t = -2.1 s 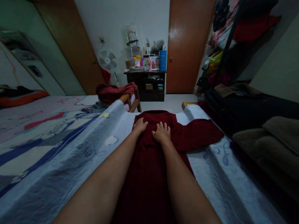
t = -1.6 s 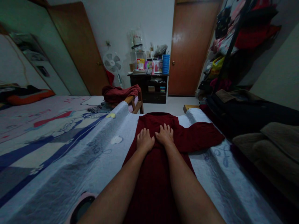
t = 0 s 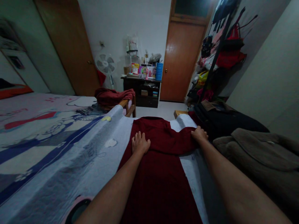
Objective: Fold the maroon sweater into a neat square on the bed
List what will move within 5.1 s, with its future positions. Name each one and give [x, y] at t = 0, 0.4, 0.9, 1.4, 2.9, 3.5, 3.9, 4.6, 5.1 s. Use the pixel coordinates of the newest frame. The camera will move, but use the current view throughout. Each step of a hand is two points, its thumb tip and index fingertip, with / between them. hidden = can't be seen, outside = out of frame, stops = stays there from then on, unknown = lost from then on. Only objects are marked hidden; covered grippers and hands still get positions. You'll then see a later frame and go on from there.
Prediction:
maroon sweater: [158, 161] [156, 162] [153, 167] [149, 169] [152, 165] [149, 177] [150, 180] [150, 178] [150, 181]
left hand: [148, 140]/[143, 134] [148, 140]/[144, 133] [143, 137]/[146, 132] [137, 135]/[141, 133] [143, 136]/[142, 126] [140, 166]/[144, 154] [136, 183]/[141, 167] [134, 222]/[140, 197] outside/[133, 205]
right hand: [193, 132]/[197, 128] [192, 129]/[192, 128] [173, 157]/[168, 153] [162, 199]/[153, 196] outside outside outside [169, 220]/[162, 205] outside/[162, 210]

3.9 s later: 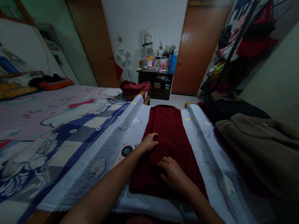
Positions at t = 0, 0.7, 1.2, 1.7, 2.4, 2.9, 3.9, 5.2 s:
left hand: [156, 143]/[159, 135] [157, 158]/[159, 149] [152, 161]/[155, 151] [163, 163]/[165, 160] [164, 149]/[164, 137] [164, 150]/[164, 138] [163, 124]/[160, 119] [149, 121]/[148, 118]
right hand: [163, 175]/[157, 169] [177, 160]/[173, 155] [175, 162]/[173, 156] [178, 139]/[175, 135] [174, 130]/[171, 125] [173, 127]/[171, 126] [177, 128]/[172, 126] [161, 132]/[161, 125]

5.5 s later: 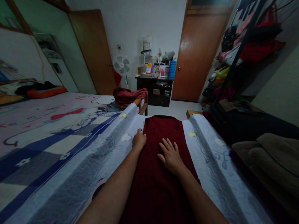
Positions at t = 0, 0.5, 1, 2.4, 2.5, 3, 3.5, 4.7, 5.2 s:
maroon sweater: [161, 159] [160, 157] [160, 155] [162, 155] [161, 156] [162, 162] [164, 166] [163, 177] [163, 179]
left hand: [145, 135]/[142, 131] [155, 133]/[155, 128] [159, 131]/[155, 125] [161, 134]/[157, 128] [161, 137]/[157, 131] [164, 144]/[161, 137] [169, 166]/[166, 152] [164, 209]/[167, 188] outside/[167, 210]
right hand: [158, 155]/[158, 144] [158, 156]/[159, 145] [158, 157]/[159, 145] [159, 156]/[164, 143] [159, 155]/[165, 142] [162, 156]/[165, 144] [172, 172]/[174, 159] outside/[168, 202] outside/[167, 209]

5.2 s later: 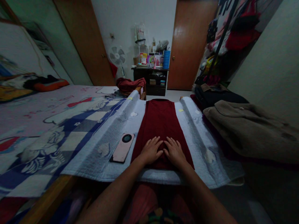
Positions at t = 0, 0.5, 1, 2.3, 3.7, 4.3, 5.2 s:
left hand: [162, 152]/[163, 141] [159, 153]/[161, 153] [160, 162]/[163, 154] [163, 154]/[164, 146] [168, 164]/[171, 155] [169, 165]/[172, 153] [163, 142]/[167, 146]
right hand: [165, 149]/[163, 141] [168, 157]/[163, 150] [169, 158]/[165, 157] [168, 148]/[164, 141] [174, 146]/[171, 142] [181, 155]/[178, 149] [184, 164]/[182, 153]

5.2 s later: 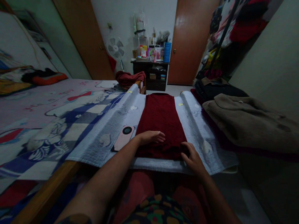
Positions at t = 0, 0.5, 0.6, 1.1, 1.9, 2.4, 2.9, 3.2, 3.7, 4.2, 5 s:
left hand: [162, 133]/[165, 137] [165, 150]/[167, 143] [169, 155]/[170, 145] [162, 143]/[167, 140] [160, 134]/[162, 130] [164, 147]/[170, 142] [169, 148]/[170, 145] [164, 135]/[166, 133] [162, 140]/[164, 136] [156, 149]/[162, 141] [152, 145]/[157, 141]
right hand: [182, 153]/[180, 144] [192, 146]/[191, 142] [191, 146]/[189, 142] [173, 158]/[174, 149] [167, 152]/[164, 150] [171, 164]/[164, 153] [186, 144]/[183, 142] [184, 146]/[181, 143] [183, 145]/[183, 137] [177, 146]/[174, 143] [180, 135]/[177, 133]

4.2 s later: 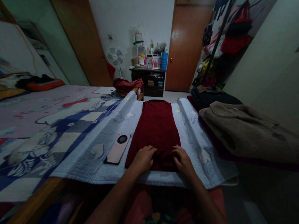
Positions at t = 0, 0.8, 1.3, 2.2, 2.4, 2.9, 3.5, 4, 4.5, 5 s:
left hand: [152, 159]/[159, 151] [148, 156]/[153, 151] [149, 159]/[154, 155] [153, 146]/[153, 137] [152, 146]/[153, 137] [152, 146]/[153, 137] [153, 146]/[153, 137] [161, 142]/[164, 130] [176, 133]/[182, 132] [166, 136]/[169, 132]
right hand: [175, 156]/[171, 153] [177, 144]/[175, 142] [193, 128]/[192, 124] [198, 128]/[201, 124] [199, 127]/[198, 125] [168, 155]/[166, 144] [165, 153]/[166, 148] [181, 133]/[181, 134] [178, 142]/[186, 130] [203, 127]/[205, 126]

